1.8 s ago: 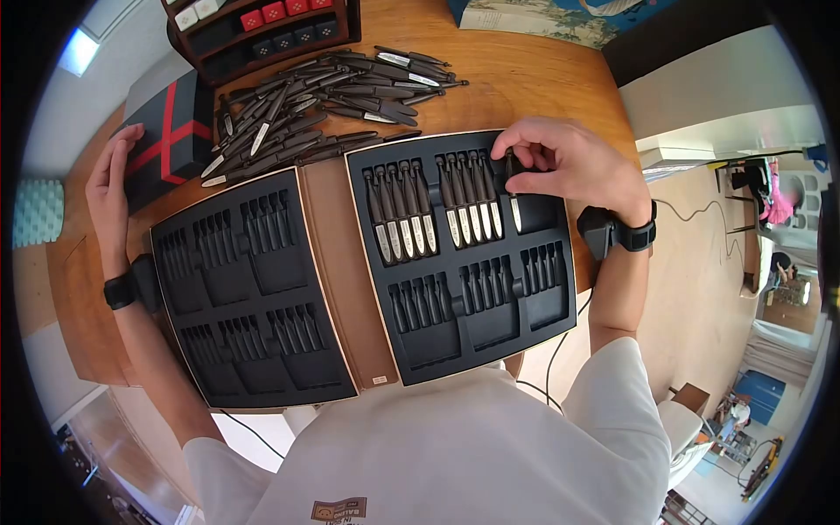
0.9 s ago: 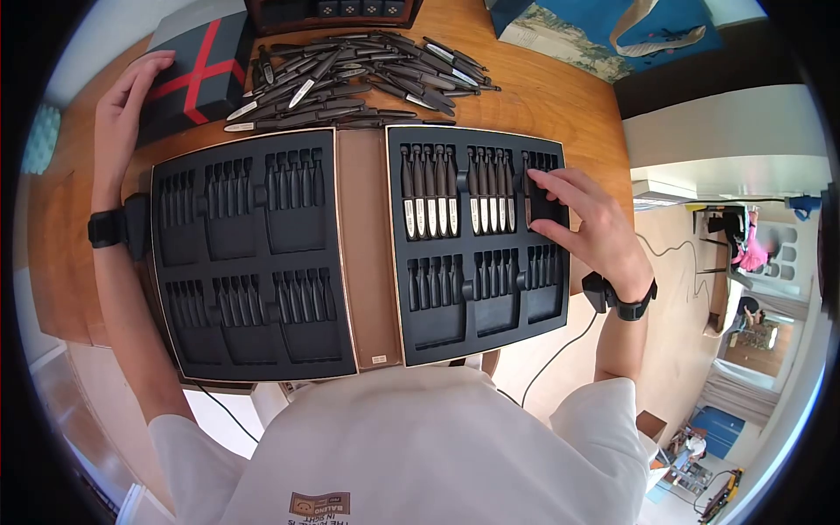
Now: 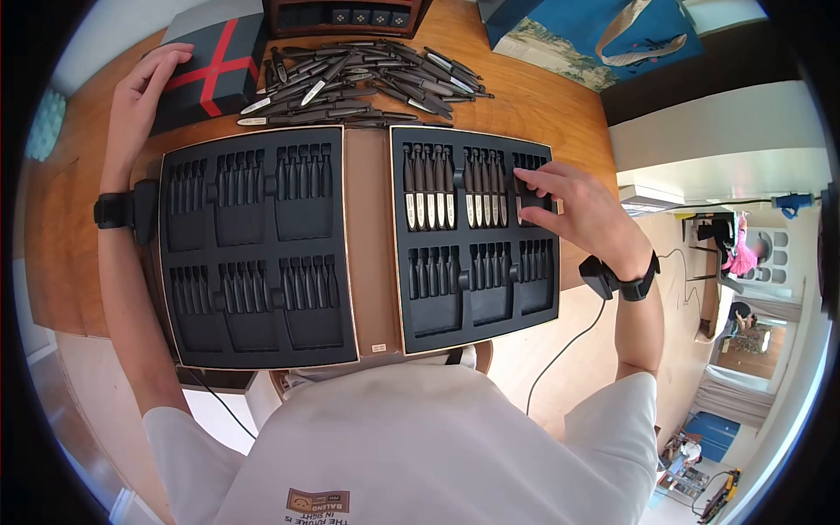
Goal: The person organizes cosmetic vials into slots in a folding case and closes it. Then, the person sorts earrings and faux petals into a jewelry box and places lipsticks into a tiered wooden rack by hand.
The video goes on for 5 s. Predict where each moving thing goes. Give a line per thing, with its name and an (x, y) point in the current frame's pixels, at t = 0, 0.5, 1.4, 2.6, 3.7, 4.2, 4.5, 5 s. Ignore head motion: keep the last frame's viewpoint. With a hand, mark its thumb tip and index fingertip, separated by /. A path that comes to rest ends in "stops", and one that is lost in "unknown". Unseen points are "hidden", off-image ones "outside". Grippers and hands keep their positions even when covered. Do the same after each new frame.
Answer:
dark vial with silver end: hidden hidden (537, 179) (527, 194) stops
dark vial with silver end: hidden hidden hidden hidden hidden hidden (442, 55) (541, 187)
right hand: (530, 213)/(523, 173) (460, 98)/(457, 91) (547, 169)/(531, 142) (536, 215)/(537, 173) (506, 123)/(498, 112) (415, 84)/(414, 73) (457, 73)/(460, 62) (549, 165)/(548, 154)

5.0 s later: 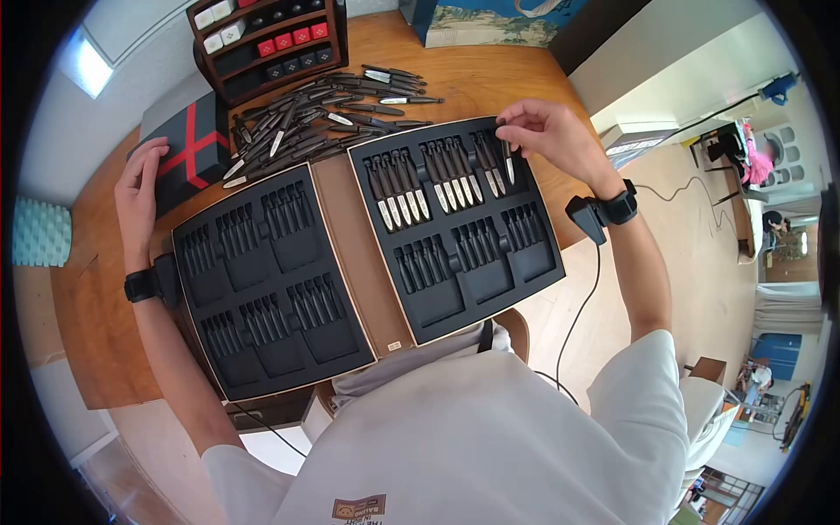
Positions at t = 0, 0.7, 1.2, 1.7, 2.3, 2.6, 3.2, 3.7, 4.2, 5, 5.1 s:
dark vial with silver end: (411, 100) (411, 100) (411, 100) (411, 100) (411, 100) (411, 100) (411, 100) (421, 93) (520, 152) (508, 160) (506, 161)
right hand: (502, 132)/(501, 122) (504, 154)/(500, 127) (511, 173)/(500, 145) (510, 169)/(500, 146) (517, 161)/(500, 148) (518, 158)/(501, 146) (472, 113)/(461, 105) (439, 96)/(443, 90) (528, 119)/(520, 121) (515, 172)/(503, 143) (516, 178)/(505, 146)

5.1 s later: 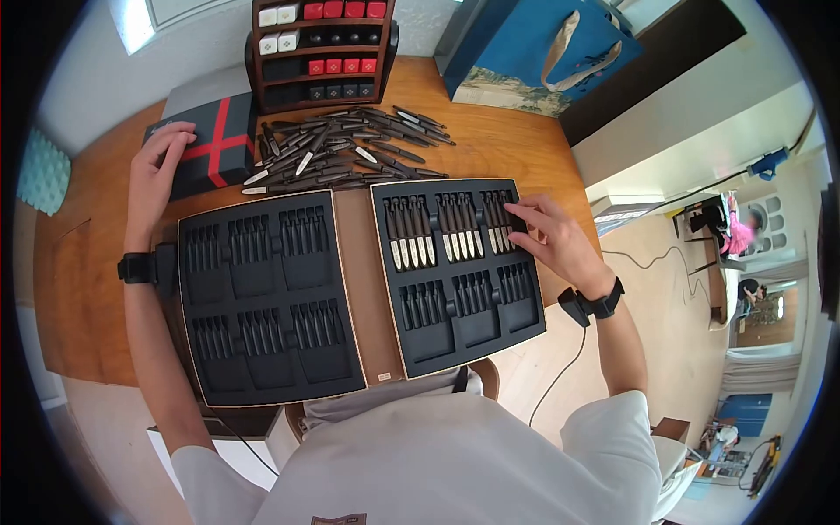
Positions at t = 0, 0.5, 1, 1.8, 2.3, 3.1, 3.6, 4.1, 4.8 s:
dark vial with silver end: hidden hidden hidden (502, 167) (520, 222) stops
right hand: (516, 238)/(511, 209) (516, 238)/(507, 211) (461, 148)/(457, 138) (527, 172)/(524, 170) (524, 208)/(519, 198) (521, 230)/(517, 209) (518, 238)/(512, 205) (513, 218)/(508, 200) (473, 147)/(475, 140)

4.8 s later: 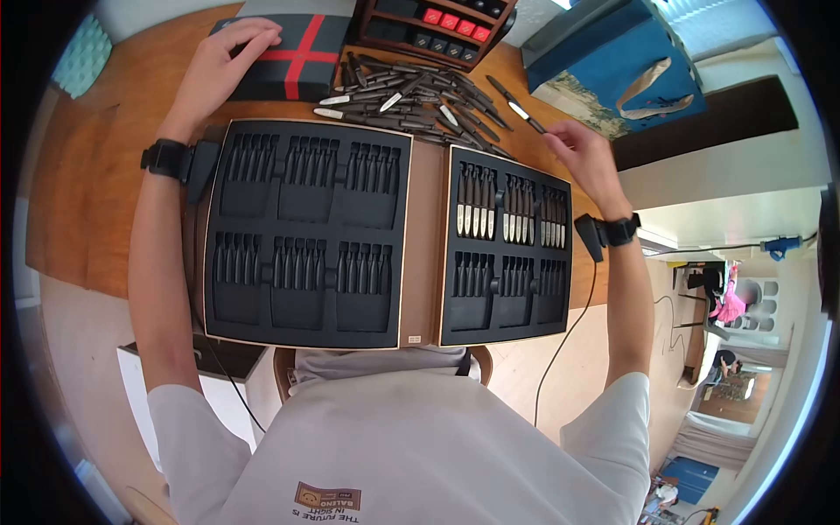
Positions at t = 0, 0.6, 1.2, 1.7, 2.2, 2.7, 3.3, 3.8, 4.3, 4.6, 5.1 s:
dark vial with silver end: (529, 119) (464, 292) (455, 293) stops
dark vial with silver end: (504, 92) (504, 92) (504, 92) (504, 92) (504, 92) (508, 98) (570, 188) (480, 294) (474, 298) stops
right hand: (547, 142)/(549, 137) (481, 273)/(476, 262) (466, 310)/(466, 272) (469, 318)/(467, 278) (567, 149)/(554, 144) (532, 119)/(529, 110) (592, 169)/(588, 170) (501, 284)/(494, 271) (488, 277)/(495, 266) (489, 271)/(495, 260) (486, 297)/(486, 267)

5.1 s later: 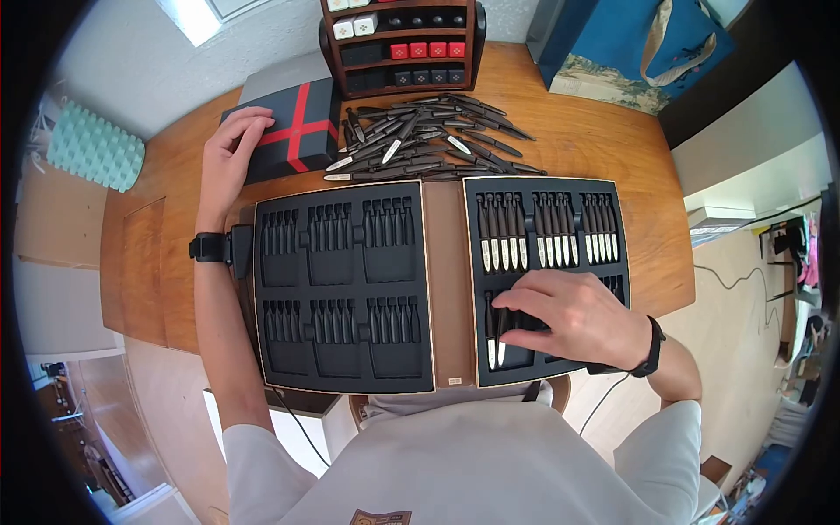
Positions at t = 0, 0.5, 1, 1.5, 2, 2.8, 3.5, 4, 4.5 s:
dark vial with silver end: (520, 167) (520, 167) (520, 167) (520, 167) (513, 166) (535, 278) (510, 331) stops
right hand: (515, 336)/(511, 306) (519, 347)/(509, 328) (513, 357)/(506, 332) (511, 360)/(508, 333) (541, 167)/(542, 160) (566, 255)/(558, 248) (511, 324)/(513, 300) (521, 344)/(516, 313) (520, 340)/(508, 316)

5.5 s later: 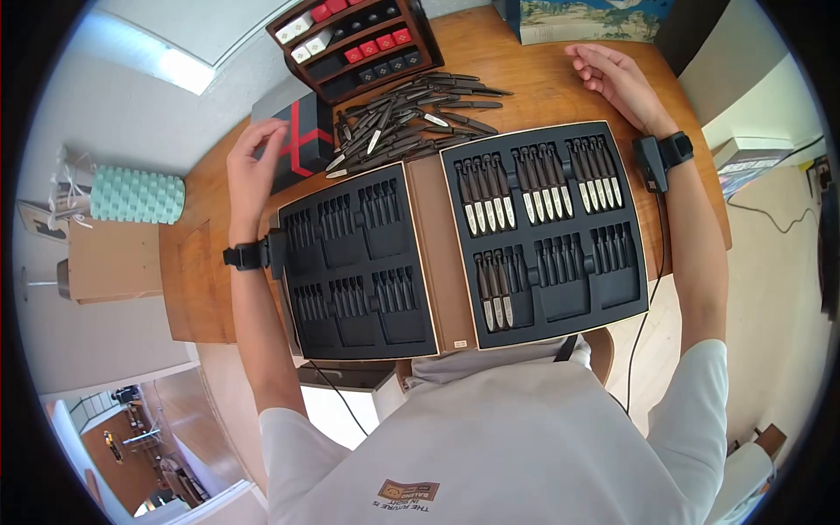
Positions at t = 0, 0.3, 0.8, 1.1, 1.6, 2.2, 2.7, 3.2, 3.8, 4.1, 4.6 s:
dark vial with silver end: hidden hidden (449, 118) (488, 239) (520, 291) (520, 295) (519, 293) stops
left hand: (278, 131)/(284, 127) (422, 133)/(422, 120) (426, 132)/(422, 122) (450, 208)/(455, 199) (514, 284)/(513, 270) (510, 315)/(516, 275) (516, 321)/(514, 286) (517, 317)/(520, 287) stops
right hand: (585, 51)/(564, 52) (580, 54)/(560, 54) (576, 57)/(557, 58) (579, 55)/(561, 61) (574, 58)/(560, 64) (570, 62)/(557, 67) (566, 65)/(553, 69) stops

